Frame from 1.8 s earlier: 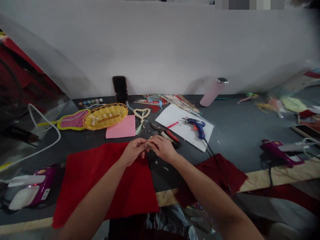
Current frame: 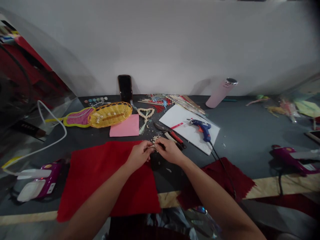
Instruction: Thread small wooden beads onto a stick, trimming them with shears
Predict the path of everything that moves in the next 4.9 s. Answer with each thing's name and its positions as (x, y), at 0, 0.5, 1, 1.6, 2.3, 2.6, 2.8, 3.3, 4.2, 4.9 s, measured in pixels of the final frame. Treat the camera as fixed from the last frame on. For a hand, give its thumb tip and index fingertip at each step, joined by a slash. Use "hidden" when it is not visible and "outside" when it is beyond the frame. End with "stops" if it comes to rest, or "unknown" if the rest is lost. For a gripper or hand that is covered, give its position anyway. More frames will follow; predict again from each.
pruning shears with red and black handles: (169, 133) (169, 133) (169, 133) (169, 133) (169, 133) (169, 133) (169, 133) (169, 133) (169, 132) (174, 127)
thin wooden stick: (151, 146) (152, 145) (152, 145) (152, 145) (151, 145) (152, 145) (152, 144) (152, 144) (148, 138) (146, 136)
left hand: (153, 148)/(153, 147) (153, 147)/(153, 146) (153, 147)/(153, 148) (153, 147)/(153, 146) (153, 146)/(154, 146) (153, 146)/(153, 147) (152, 146)/(153, 146) (153, 146)/(153, 147) (147, 140)/(149, 140) (146, 138)/(147, 137)
right hand: (157, 145)/(156, 148) (155, 145)/(155, 148) (156, 145)/(155, 149) (156, 144)/(156, 148) (156, 144)/(156, 148) (156, 144)/(155, 148) (156, 143)/(155, 147) (155, 144)/(156, 148) (168, 137)/(165, 134) (170, 134)/(173, 134)

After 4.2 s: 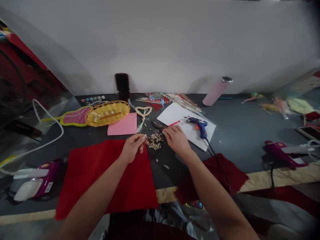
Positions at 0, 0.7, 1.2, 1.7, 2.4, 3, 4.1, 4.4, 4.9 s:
pruning shears with red and black handles: (166, 130) (171, 124) (156, 134) (155, 134) (155, 137) stops
thin wooden stick: (146, 136) (144, 134) (137, 131) (137, 133) (136, 135) (136, 136) (137, 135) (137, 136) (137, 138)
left hand: (145, 137)/(146, 137) (143, 136)/(145, 135) (138, 133)/(139, 132) (140, 134)/(142, 136) (141, 137)/(143, 140) (141, 137)/(143, 139) (141, 137)/(143, 140) (142, 138)/(143, 140) (142, 139)/(143, 143)
right hand: (165, 134)/(163, 132) (167, 132)/(170, 132) (166, 144)/(158, 136) (165, 144)/(157, 136) (161, 145)/(157, 129) (163, 143)/(156, 130) stops

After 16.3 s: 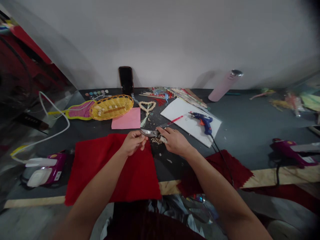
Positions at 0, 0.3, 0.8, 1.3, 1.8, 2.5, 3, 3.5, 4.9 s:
pruning shears with red and black handles: (159, 135) (159, 135) (159, 132) (170, 124) (172, 126) stops
thin wooden stick: (141, 133) (141, 133) (141, 132) (146, 133) (146, 132) (147, 133) (149, 132) (150, 134) (151, 136)
left hand: (147, 135)/(147, 139) (147, 135)/(148, 138) (147, 135)/(147, 137) (148, 133)/(149, 135) (148, 133)/(149, 135) (149, 134)/(148, 131) (150, 135)/(149, 132) (151, 136)/(151, 135) (152, 138)/(152, 139)
right hand: (165, 140)/(157, 128) (165, 140)/(158, 126) (164, 141)/(156, 129) (167, 130)/(171, 118) (168, 131)/(174, 120) (165, 134)/(158, 134) (159, 135)/(157, 136) (157, 135)/(153, 136) (156, 137)/(152, 137)

